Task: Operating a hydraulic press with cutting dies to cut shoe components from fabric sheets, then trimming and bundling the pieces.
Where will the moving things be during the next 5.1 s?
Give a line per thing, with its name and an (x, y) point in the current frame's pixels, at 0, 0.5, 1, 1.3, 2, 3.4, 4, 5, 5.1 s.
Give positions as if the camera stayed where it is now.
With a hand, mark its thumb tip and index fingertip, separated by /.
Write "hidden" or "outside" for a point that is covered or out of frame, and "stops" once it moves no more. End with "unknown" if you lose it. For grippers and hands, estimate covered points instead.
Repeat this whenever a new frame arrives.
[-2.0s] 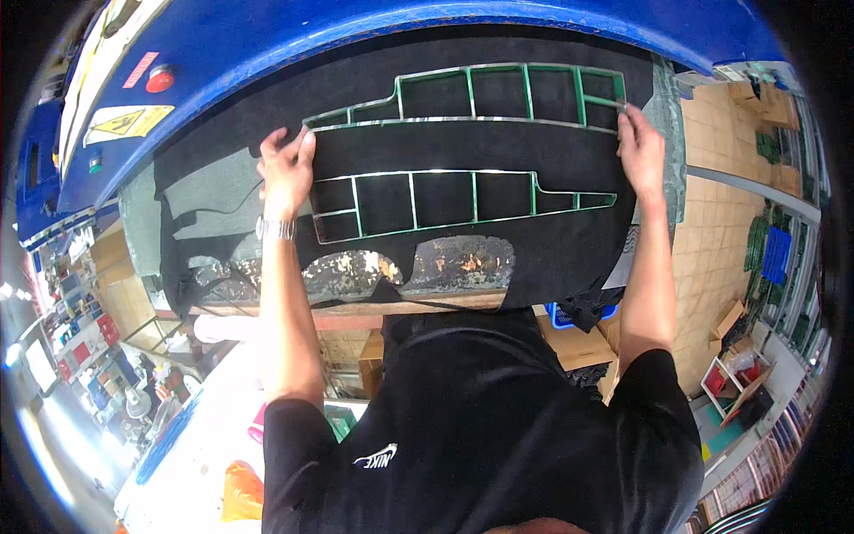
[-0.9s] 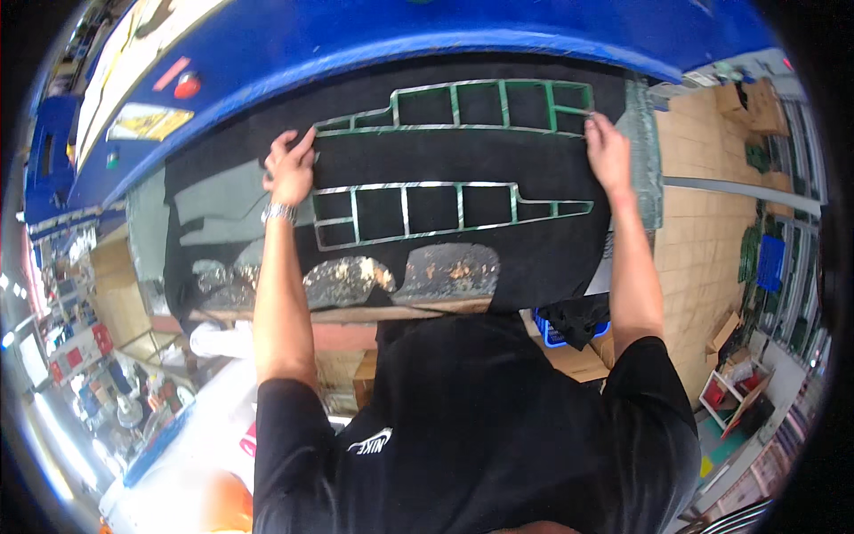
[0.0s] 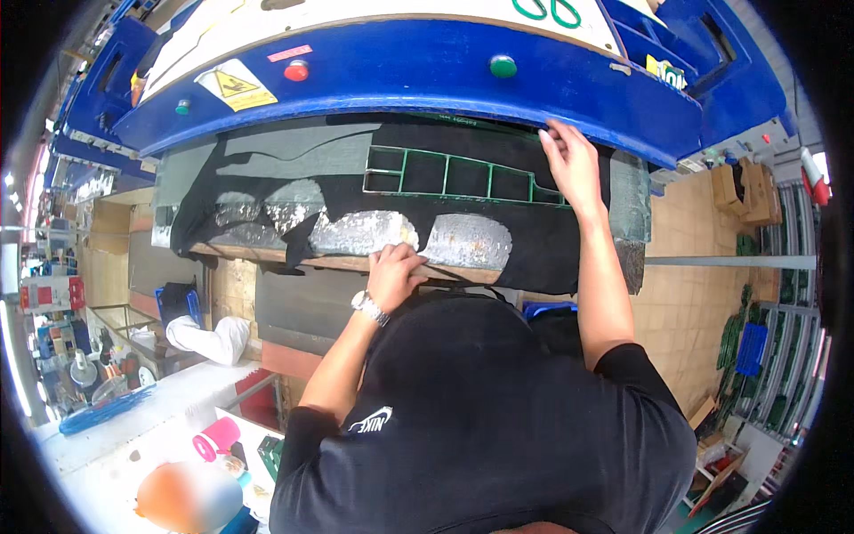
black fabric sheet with cutouts: (414, 214) (413, 182) (431, 186) (395, 166) (415, 183) (346, 219) stops
sliding press cutting board: (407, 231) (403, 203) (427, 202) (390, 183) (398, 193) (375, 271) stops
long black fabric strip: hidden hidden hidden hidden hidden (285, 237) (256, 283) (274, 282) (274, 276)
left hand: (423, 280)/(424, 261) (426, 251)/(425, 234) (427, 241)/(420, 223) (434, 237)/(433, 217) (425, 253)/(423, 234) (235, 245)/(237, 238) (195, 305)/(195, 299) (244, 333)/(243, 329) (247, 335)/(247, 331)
right hand: (544, 136)/(548, 123) (512, 101)/(512, 105) (488, 216)/(501, 218) (503, 260)/(516, 237) (502, 261)/(510, 244) (494, 218)/(488, 171) (353, 243)/(360, 241) (329, 233)/(329, 222) (314, 206)/(317, 199)

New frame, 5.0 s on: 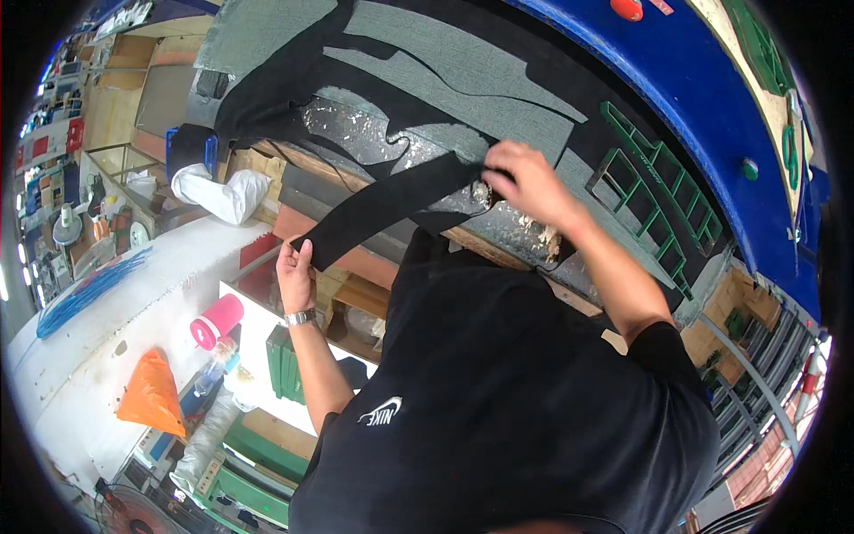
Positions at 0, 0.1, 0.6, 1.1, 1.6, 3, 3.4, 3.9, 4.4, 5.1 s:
green metal cutting die: (663, 174) (663, 174) (658, 168) (649, 161) (617, 240) (585, 231) (585, 231) (585, 231) hidden hidden
long black fabric strip: (387, 203) (392, 196) (396, 140) (396, 140) (396, 140) (396, 140) (396, 140) hidden hidden hidden
long black fabric strip: hidden hidden hidden hidden (656, 169) (708, 218) (424, 189) (403, 157) (427, 134) (323, 129)
left hand: (307, 242)/(305, 234) (311, 244)/(309, 237) (327, 220)/(323, 210) (561, 149)/(562, 133) (583, 120)/(578, 98) (650, 260)/(640, 234) (386, 260)/(385, 247) (358, 238)/(361, 230) (357, 211)/(352, 201) (368, 124)/(330, 82)
right hand: (490, 176)/(493, 162) (490, 137)/(491, 127) (648, 172)/(661, 154) (672, 205)/(690, 169) (662, 296)/(689, 255) (800, 169)/(797, 146) (524, 53)/(522, 52) (462, 39)/(479, 41) (467, 41)/(484, 33) (267, 71)/(246, 57)

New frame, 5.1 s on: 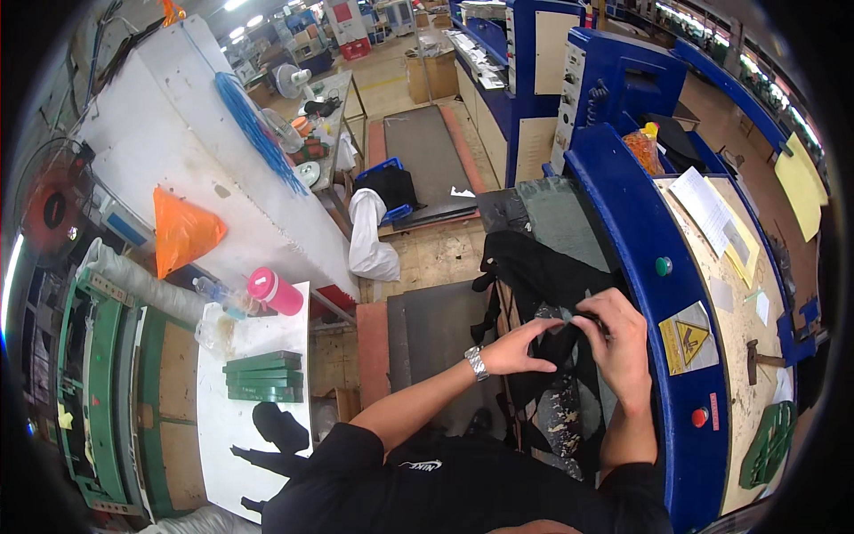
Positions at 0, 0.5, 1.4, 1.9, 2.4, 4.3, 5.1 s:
long black fabric strip: (547, 354) (413, 372) (251, 436) (269, 460) hidden hidden hidden
stack of rounded black fabric pieces: (278, 425) (278, 425) (278, 425) (278, 425) (280, 418) (293, 477) (282, 482)
left hand: (551, 369)/(558, 327) (456, 370)/(459, 358) (310, 462)/(311, 455) (310, 469)/(313, 469) (312, 463)/(317, 465) (313, 473)/(317, 478) (278, 459)/(272, 465)
right hand: (582, 319)/(589, 306) (363, 388)/(342, 378) (184, 392)/(184, 387) (222, 442)/(221, 441) (265, 410)/(257, 410) (259, 446)/(253, 431) (258, 449)/(254, 436)

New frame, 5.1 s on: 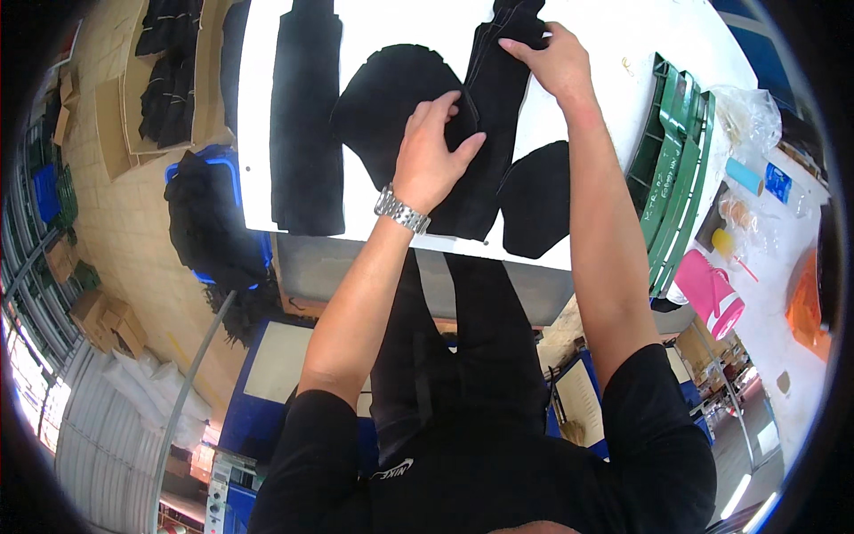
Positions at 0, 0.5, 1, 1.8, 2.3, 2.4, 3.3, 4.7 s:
stack of long black fabric strips: (494, 120) (493, 116) (550, 135) (391, 92) (389, 129) (389, 93) (435, 125) (453, 114)
stack of rounded black fabric pieces: (394, 107) (395, 105) (442, 111) (442, 111) (442, 111) (442, 111) (480, 117) (464, 146)
left hand: (476, 140)/(455, 97) (472, 151)/(460, 109) (525, 175)/(523, 109) (402, 177)/(384, 154) (336, 26)/(416, 50) (324, 23)/(406, 49) (385, 122)/(366, 126) (444, 128)/(407, 128)
right hand: (501, 43)/(534, 33) (477, 29)/(507, 21) (559, 132)/(584, 74) outside (392, 20)/outside (372, 125)/(400, 43) (481, 121)/(494, 120) (447, 171)/(444, 151)

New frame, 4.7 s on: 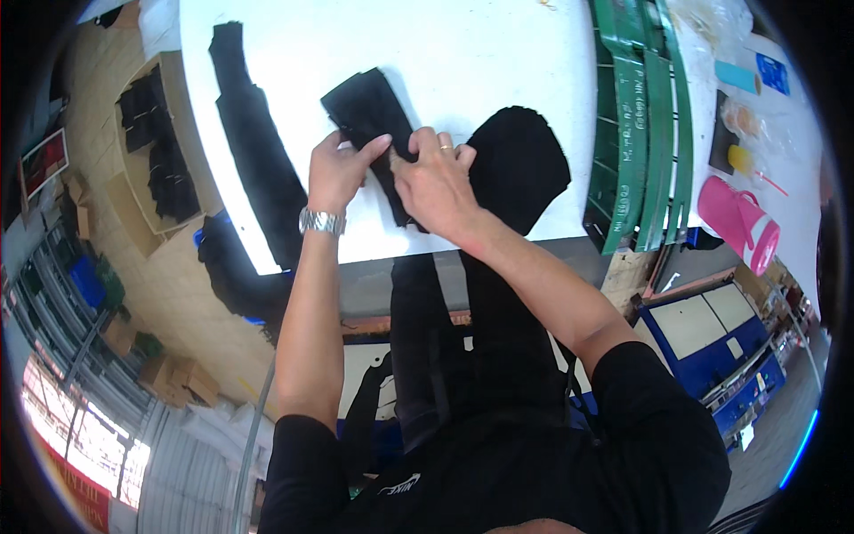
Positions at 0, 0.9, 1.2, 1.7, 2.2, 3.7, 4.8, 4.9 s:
stack of long black fabric strips: (380, 127) (397, 131) (444, 135) (427, 148) (434, 185) (400, 170) (431, 158) (447, 149)
stack of rounded black fabric pieces: (394, 154) (412, 143) (459, 139) (442, 156) (442, 190) (410, 180) (437, 166) (450, 156)
yellow rubber band: (547, 4) hidden hidden (504, 139) (507, 187) (448, 171) (426, 164) (442, 158)
left hand: (385, 140)/(358, 149) (407, 127)/(391, 111) (446, 142)/(436, 117) (421, 154)/(438, 137) (442, 207)/(428, 159) (401, 191)/(388, 160) (442, 168)/(427, 136) (445, 169)/(431, 135)
right hand: (403, 177)/(394, 160) outside (489, 135)/(487, 125) (540, 148)/(518, 83) (658, 123)/(539, 40) (610, 159)/(561, 99) (463, 183)/(471, 130) (459, 182)/(458, 148)

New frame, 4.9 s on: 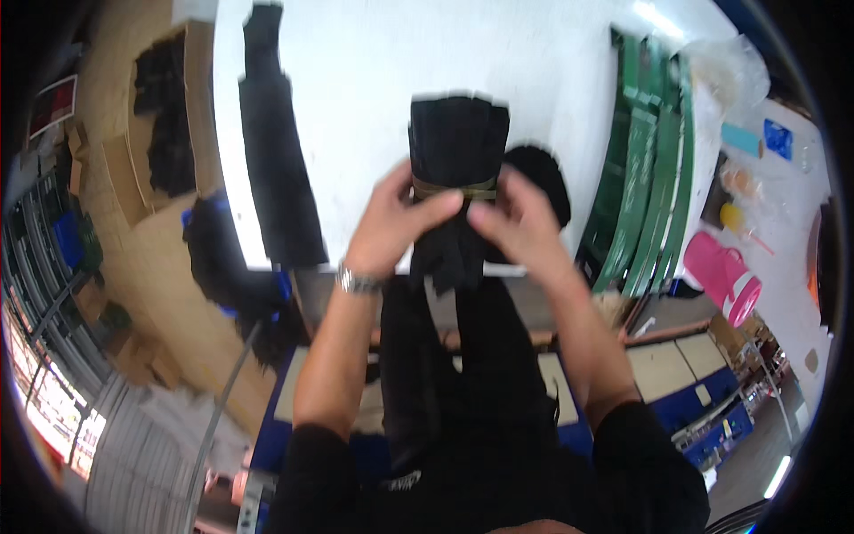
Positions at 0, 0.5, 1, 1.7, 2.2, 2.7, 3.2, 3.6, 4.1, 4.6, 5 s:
stack of long black fabric strips: (456, 180) outside outside outside outside outside hidden hidden hidden hidden hidden
stack of long black fabric strips: (278, 144) (278, 144) (278, 144) (278, 144) (288, 162) (285, 160) (350, 147) (385, 111) (370, 153) (363, 166) (362, 168)
stack of rounded black fabric pieces: (460, 187) outside outside outside outside outside hidden hidden hidden hidden hidden
stack of rounded black fabric pieces: (536, 184) (536, 184) (536, 184) (426, 273) (341, 171) (341, 171) (341, 171) (341, 171) (341, 171) (361, 167) (358, 177)
yellow rubber band: (454, 188) outside hidden hidden outside outside hidden hidden hidden hidden hidden
left hand: (454, 198)/(442, 164) (368, 173)/(372, 138) (385, 238)/(378, 221) (433, 268)/(425, 224) (306, 238)/(271, 229) (301, 249)/(290, 242) (360, 235)/(361, 204) (347, 191)/(328, 176) (277, 95)/(365, 105) (320, 159)/(300, 143) (327, 170)/(315, 172)
right hand: (465, 213)/(467, 180) outside (525, 160)/(535, 133) (482, 275)/(437, 253) (307, 84)/(336, 53) (255, 103)/(279, 73) (315, 3)/outside (366, 6)/outside (366, 235)/(343, 186) (421, 170)/(436, 157) (404, 165)/(411, 154)

